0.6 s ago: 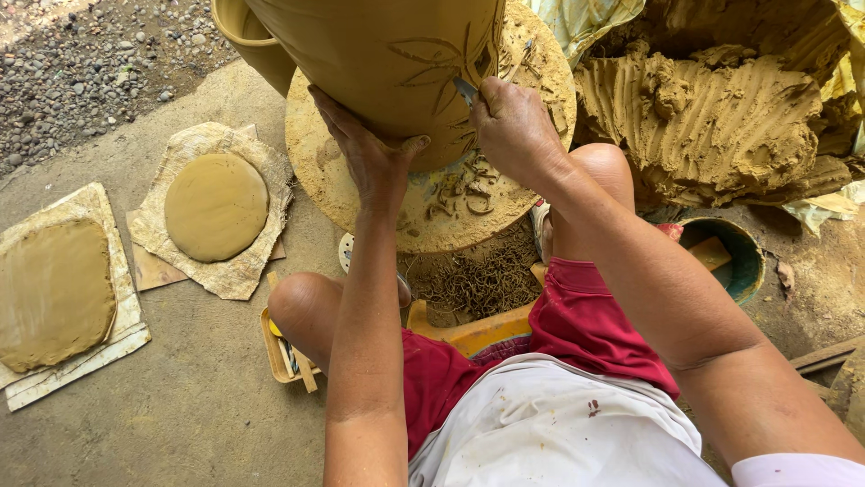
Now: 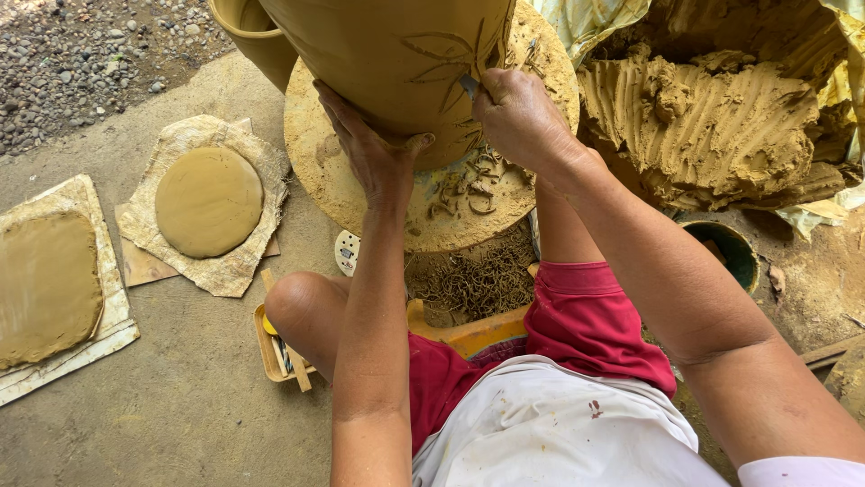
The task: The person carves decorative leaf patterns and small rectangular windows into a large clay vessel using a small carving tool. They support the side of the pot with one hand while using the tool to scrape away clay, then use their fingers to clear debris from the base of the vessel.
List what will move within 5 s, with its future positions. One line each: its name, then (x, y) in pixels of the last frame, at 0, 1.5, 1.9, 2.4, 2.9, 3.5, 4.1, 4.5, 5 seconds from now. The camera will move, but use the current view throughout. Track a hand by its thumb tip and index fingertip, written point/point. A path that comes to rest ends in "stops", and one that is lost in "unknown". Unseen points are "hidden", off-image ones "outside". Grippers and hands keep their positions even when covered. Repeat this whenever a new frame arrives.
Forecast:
small metal carving knife: (472, 87) (462, 94) (457, 102) (471, 129) (483, 103) (479, 95) (468, 96) (459, 103) (482, 126)
right hand: (480, 90)/(485, 113) (475, 113)/(479, 102) (476, 122)/(479, 112) (480, 136)/(490, 148) (490, 116)/(503, 128) (494, 113)/(500, 124) (490, 114)/(491, 115) (466, 113)/(463, 128) (482, 138)/(495, 154)

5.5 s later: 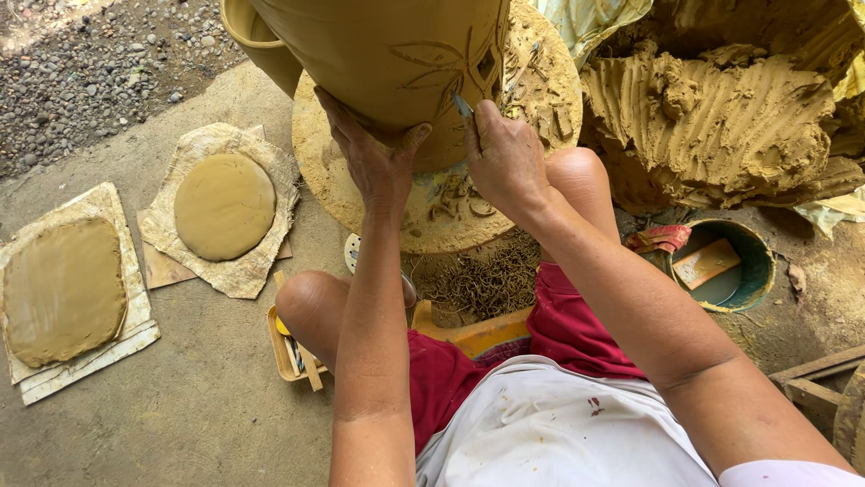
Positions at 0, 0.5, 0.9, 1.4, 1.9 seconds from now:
small metal carving knife: (465, 110) (463, 105) (468, 112) (472, 126) (476, 102)
left hand: (434, 129)/(318, 92) (436, 129)/(319, 91) (434, 126)/(318, 92) (433, 125)/(314, 93) (411, 116)/(286, 65)
right hand: (468, 123)/(481, 133) (467, 117)/(479, 129) (468, 119)/(475, 143) (475, 134)/(476, 158) (485, 104)/(483, 131)

